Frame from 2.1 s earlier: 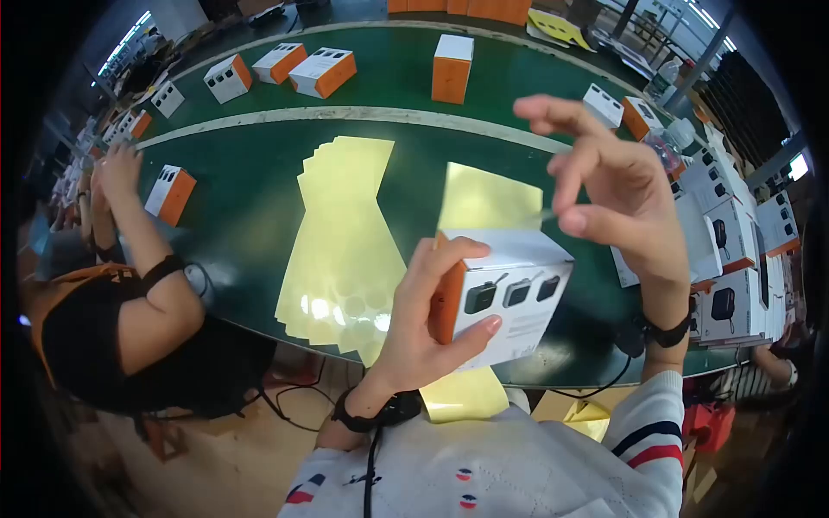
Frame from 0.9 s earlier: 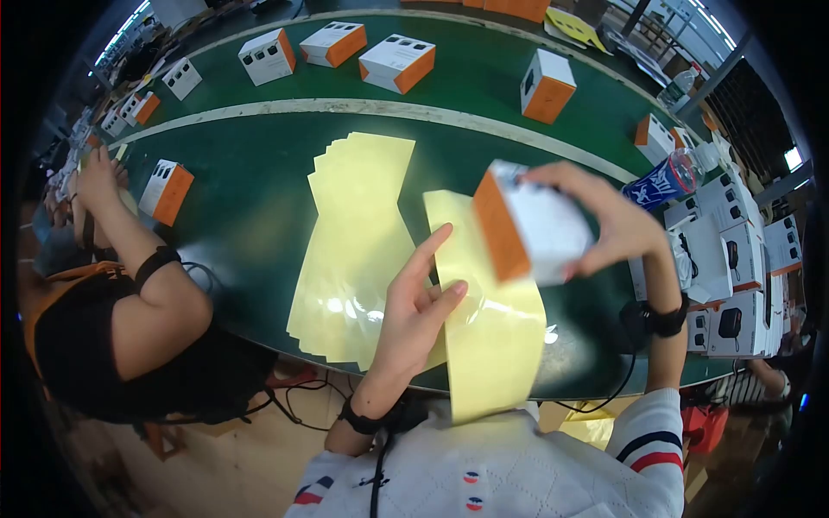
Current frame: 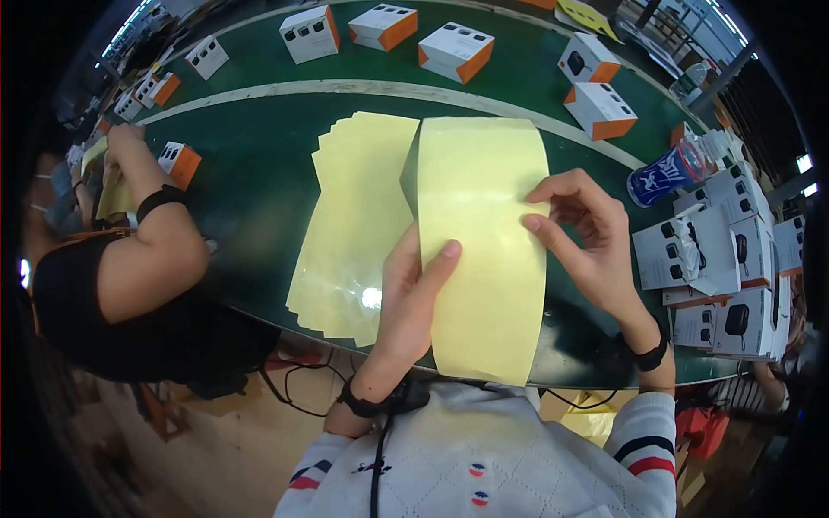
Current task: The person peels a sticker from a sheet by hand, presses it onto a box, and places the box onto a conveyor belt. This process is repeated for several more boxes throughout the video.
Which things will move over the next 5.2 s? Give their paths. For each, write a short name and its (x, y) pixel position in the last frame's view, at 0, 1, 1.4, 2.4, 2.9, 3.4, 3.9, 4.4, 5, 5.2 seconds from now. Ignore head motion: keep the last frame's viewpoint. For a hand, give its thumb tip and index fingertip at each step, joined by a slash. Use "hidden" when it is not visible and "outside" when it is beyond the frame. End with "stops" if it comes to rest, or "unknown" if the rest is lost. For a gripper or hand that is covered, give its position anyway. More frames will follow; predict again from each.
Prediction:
yellow sticker sheet: (483, 246) (538, 244) (526, 249) (520, 257) (526, 250) (528, 247) (555, 268) (528, 257) (537, 281) (543, 258)
left hand: (445, 225)/(459, 214) (481, 258)/(512, 275) (470, 246)/(507, 258) (468, 246)/(495, 252) (491, 249)/(494, 214) (524, 291)/(519, 249) (513, 267)/(531, 259) (493, 253)/(459, 182) (493, 258)/(451, 188) (497, 258)/(458, 187)
right hand: (524, 225)/(530, 201) (533, 282)/(534, 282) (531, 276)/(536, 251) (523, 282)/(531, 276) (551, 289)/(552, 268) (543, 281)/(549, 258) (550, 271)/(587, 170) (597, 273)/(662, 156) (538, 286)/(574, 220) (551, 387)/(551, 284)

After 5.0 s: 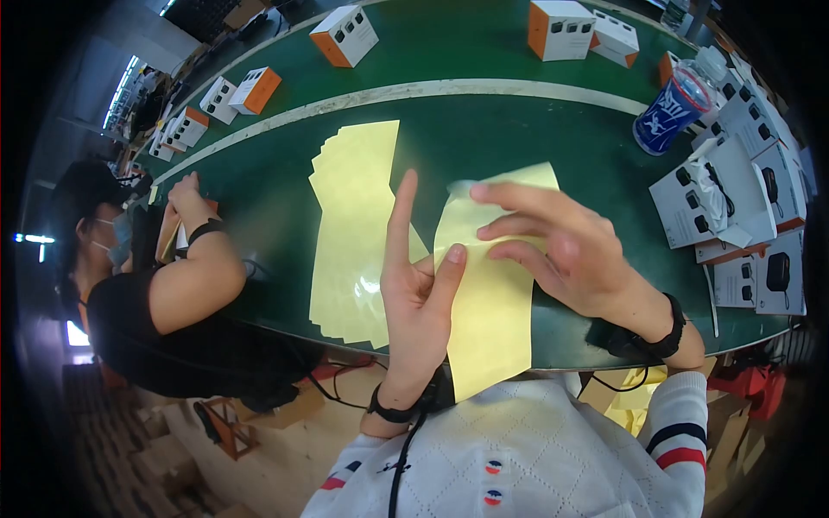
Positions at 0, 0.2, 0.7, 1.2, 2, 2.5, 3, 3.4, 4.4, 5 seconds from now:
yellow sticker sheet: (496, 275) (502, 247) (478, 240) (473, 256) (440, 257) (389, 258) stops
white and orange box: (343, 36) (343, 36) (343, 36) (343, 36) (343, 36) (294, 46) (314, 402) (416, 401) (375, 315) (422, 295)
clear round sticker: (461, 189) (469, 177) (493, 142) (521, 100) hidden hidden (100, 207) (247, 195) (297, 211) (292, 216)
clear round sticker: hidden hidden hidden (475, 227) hidden hidden (177, 307) (328, 320) (346, 320) hidden
left hand: (460, 253)/(407, 189) (461, 253)/(413, 187) (441, 238)/(402, 185) (429, 247)/(388, 192) (404, 242)/(377, 202) (374, 252)/(319, 221) (428, 330)/(317, 241) (414, 434)/(283, 324) (376, 339)/(320, 300) (394, 337)/(345, 286)
right hand: (502, 279)/(496, 205) (529, 388)/(493, 281) (505, 267)/(561, 182) (507, 264)/(681, 80) outside/(353, 12) (432, 16)/outside (331, 390)/(76, 115) (326, 341)/(332, 44) (359, 328)/(347, 102) (391, 307)/(276, 266)

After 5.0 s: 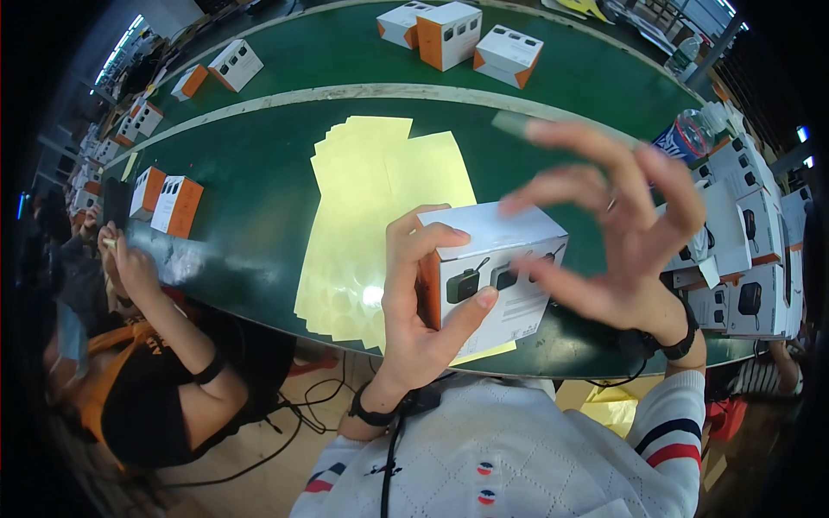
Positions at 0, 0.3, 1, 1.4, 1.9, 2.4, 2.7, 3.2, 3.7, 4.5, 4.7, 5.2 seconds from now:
yellow sticker sheet: (447, 233) (447, 233) (447, 233) (447, 233) (447, 233) (447, 233) (447, 233) (447, 233) (447, 233) (447, 233) (447, 233) (461, 261)
white and orange box: (495, 272) (480, 264) (390, 39) (537, 76) stops
white and orange box: (448, 35) (448, 35) (448, 35) (511, 36) (512, 58) (546, 324) (513, 315) (501, 301) (455, 278) (500, 100) (516, 73) (564, 84)
clear round sticker: (512, 124) (470, 163) hidden hidden hidden hidden hidden (503, 257) hidden hidden hidden hidden
left hand: (493, 302)/(464, 236) (477, 270)/(442, 218) (413, 224)/(398, 185) (455, 234)/(461, 213) (465, 233)/(431, 185) (546, 340)/(513, 243) (508, 317)/(472, 253) (503, 314)/(470, 250) (465, 270)/(421, 216) (406, 269)/(407, 238) (370, 255)/(384, 241) (396, 245)/(370, 221)
right hand: (525, 258)/(637, 134) (500, 251)/(560, 91) (425, 30)/outside (551, 54)/(487, 14) (559, 91)/outside (543, 360)/outside (569, 287)/(557, 130) (530, 261)/(522, 172) (495, 343)/(418, 287) (512, 119)/(493, 53) (499, 114)/(491, 61) (479, 226)/(471, 172)

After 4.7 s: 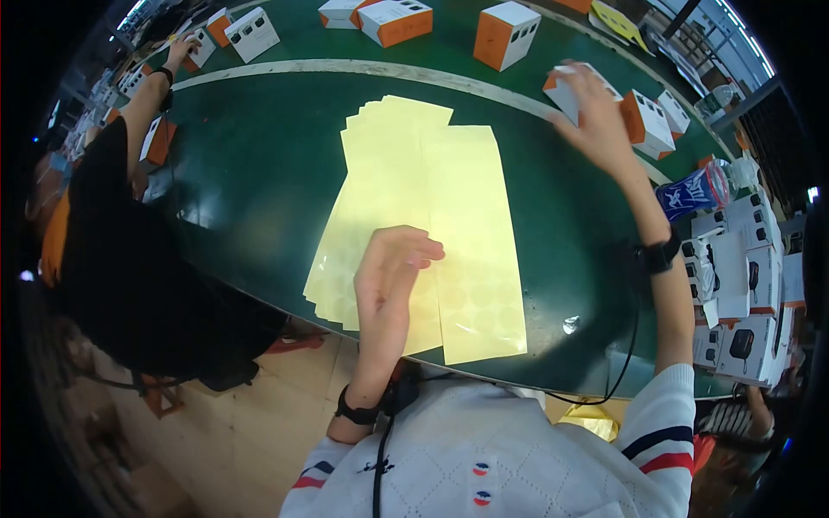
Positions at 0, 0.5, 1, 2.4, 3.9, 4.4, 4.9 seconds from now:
yellow sticker sheet: (474, 240) (495, 266) (549, 315) (556, 334) (588, 325) (592, 302) (583, 303)
white and orange box: (576, 91) (617, 112) (617, 112) (617, 112) (617, 112) (617, 112) hidden
clear round sticker: hidden hidden hidden (589, 224) hidden (612, 218) (571, 252)
left hand: (411, 249)/(426, 236) (437, 241)/(413, 211) (554, 287)/(552, 268) (556, 303)/(562, 281) (565, 327)/(579, 299) (551, 301)/(538, 225) (532, 336)/(532, 239)
right hand: (548, 125)/(551, 72) (519, 234)/(519, 179) (579, 313)/(599, 269) (565, 333)/(596, 224) (616, 303)/(673, 224) (579, 299)/(692, 276) (574, 331)/(595, 273)

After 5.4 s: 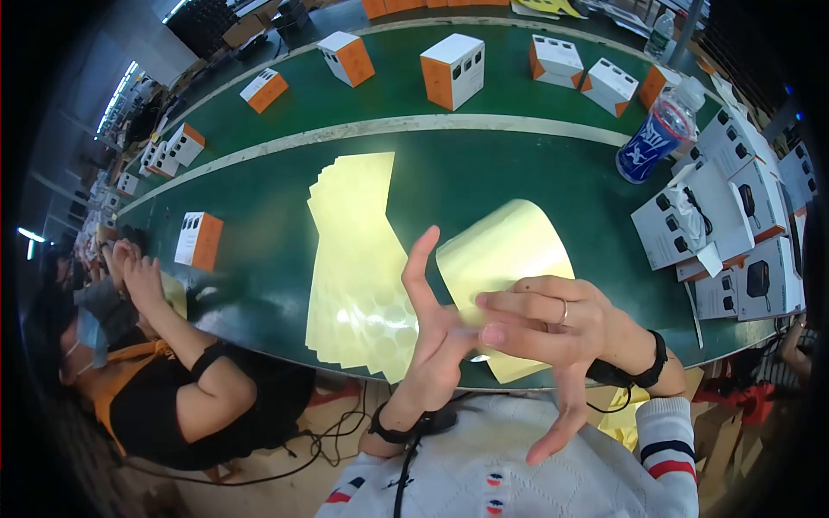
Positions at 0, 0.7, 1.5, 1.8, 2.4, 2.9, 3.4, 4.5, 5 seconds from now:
yellow sticker sheet: (508, 282) (478, 287) (407, 261) (390, 254) (390, 254) (390, 254) (390, 254) (363, 285) (340, 297)
white and orange box: (452, 71) (452, 71) (489, 89) (461, 276) (519, 332) (537, 347) (505, 317) (455, 86) (520, 70)
clear round sticker: hidden hidden hidden (418, 24) (513, 182) (474, 154) (489, 191) hidden hidden
clear round sticker: hidden hidden hidden (393, 175) (556, 319) (495, 271) (508, 324) hidden hidden
left hand: (480, 333)/(432, 228) (436, 303)/(387, 221) (406, 281)/(406, 244) (422, 323)/(394, 228) (501, 367)/(435, 261) (516, 386)/(489, 260) (484, 359)/(464, 287) (375, 279)/(378, 266) (368, 285)/(383, 284)
right hand: (510, 447)/(488, 358) (512, 367)/(598, 188) (515, 92)/(433, 22) (532, 315)/(521, 10) (566, 325)/(585, 93) (503, 262)/(545, 79) (523, 318)/(560, 117) (404, 97)/(397, 25) (318, 88)/(276, 55)

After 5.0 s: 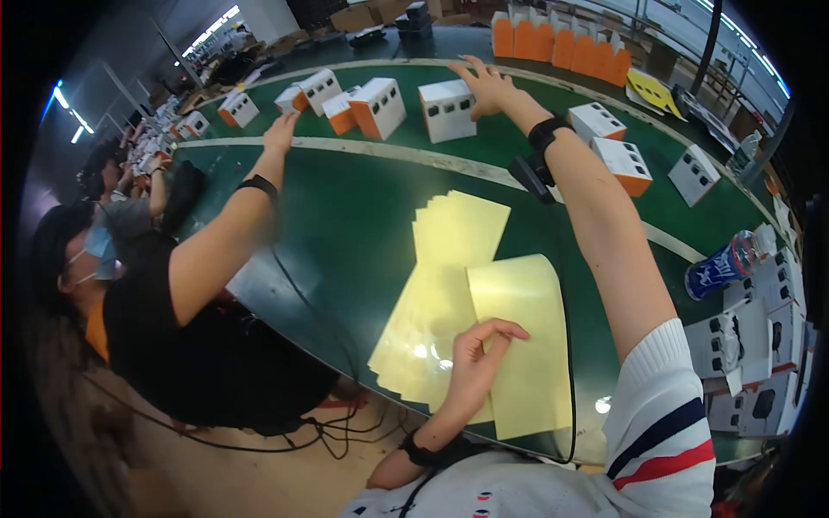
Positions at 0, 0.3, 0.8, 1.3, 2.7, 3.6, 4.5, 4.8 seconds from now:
yellow sticker sheet: (523, 343) (515, 348) (588, 367) (588, 367) (454, 323) (524, 393) (541, 352) (538, 373)
white and orange box: (447, 110) (454, 112) (659, 361) (689, 488) (557, 192) (626, 207) stops
clear round sticker: hidden hidden (643, 174) (666, 416) hidden hidden hidden hidden
left hand: (511, 334)/(525, 337) (504, 341)/(518, 343) (481, 332)/(497, 299) (575, 424)/(570, 382) (407, 320)/(393, 277) (510, 377)/(520, 329) (519, 398)/(546, 354) (504, 380)/(512, 328)
right hand: (477, 120)/(448, 67) (475, 126)/(460, 85) (607, 369)/(623, 280) (674, 435)/(716, 293) (565, 219)/(559, 146) (543, 360)/(541, 341) (567, 401)/(560, 391) (554, 414)/(552, 408)

